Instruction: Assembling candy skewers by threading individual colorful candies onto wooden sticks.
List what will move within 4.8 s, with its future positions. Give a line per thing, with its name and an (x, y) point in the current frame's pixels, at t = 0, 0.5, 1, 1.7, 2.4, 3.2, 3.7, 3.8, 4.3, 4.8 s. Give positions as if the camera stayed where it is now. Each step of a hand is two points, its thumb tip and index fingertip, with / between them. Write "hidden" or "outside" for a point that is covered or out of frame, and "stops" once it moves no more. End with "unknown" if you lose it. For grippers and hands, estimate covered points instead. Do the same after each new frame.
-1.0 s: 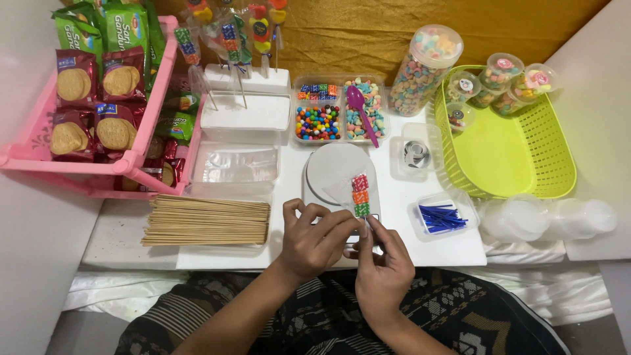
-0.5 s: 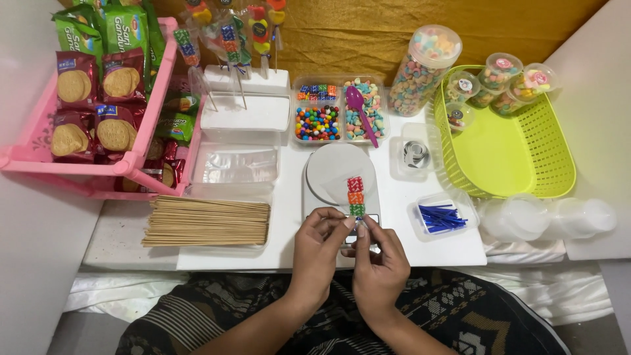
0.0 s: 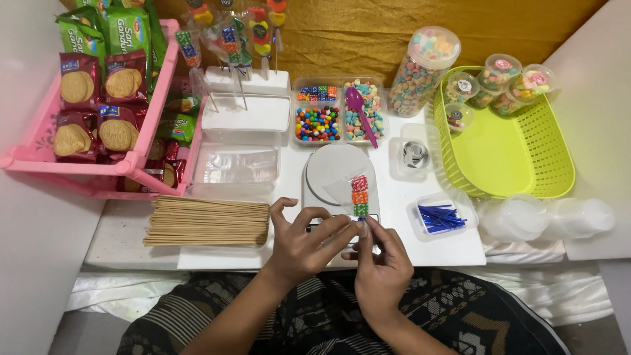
candy skewer in clear wrapper with blue twist tie: (360, 200) (358, 204) (362, 202) (360, 203) (362, 202) (359, 202) (348, 193) (341, 189) (344, 188) (337, 185)
left hand: (350, 220)/(357, 223) (348, 223)/(348, 226) (354, 224)/(356, 227) (355, 224)/(352, 226) (355, 227)/(350, 224) (351, 218)/(350, 237) (345, 205)/(346, 205) (338, 198)/(341, 199) (353, 209)/(344, 201) (347, 204)/(337, 199)
right hand: (363, 231)/(366, 216) (360, 235)/(365, 221) (364, 233)/(367, 220) (363, 234)/(365, 220) (367, 234)/(369, 220) (361, 233)/(365, 218) (352, 229)/(361, 207) (348, 232)/(357, 208) (350, 232)/(349, 218) (347, 231)/(347, 214)

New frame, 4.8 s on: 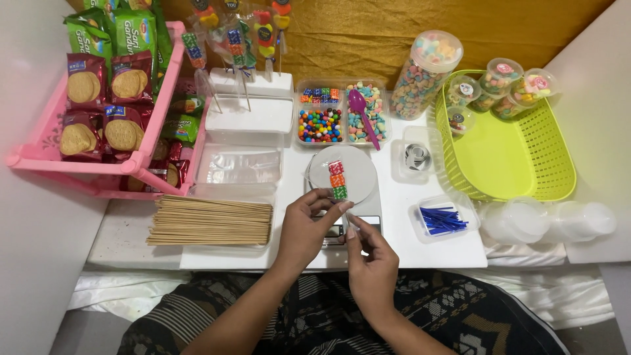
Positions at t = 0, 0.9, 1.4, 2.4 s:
candy skewer in clear wrapper with blue twist tie: (339, 185) (339, 184) (344, 183) (363, 178)
left hand: (349, 204)/(338, 200) (347, 204)/(318, 191) (348, 200)/(341, 193) (344, 201)/(347, 189)
right hand: (349, 232)/(348, 215) (349, 235)/(349, 218) (350, 231)/(353, 213) (345, 212)/(346, 199)

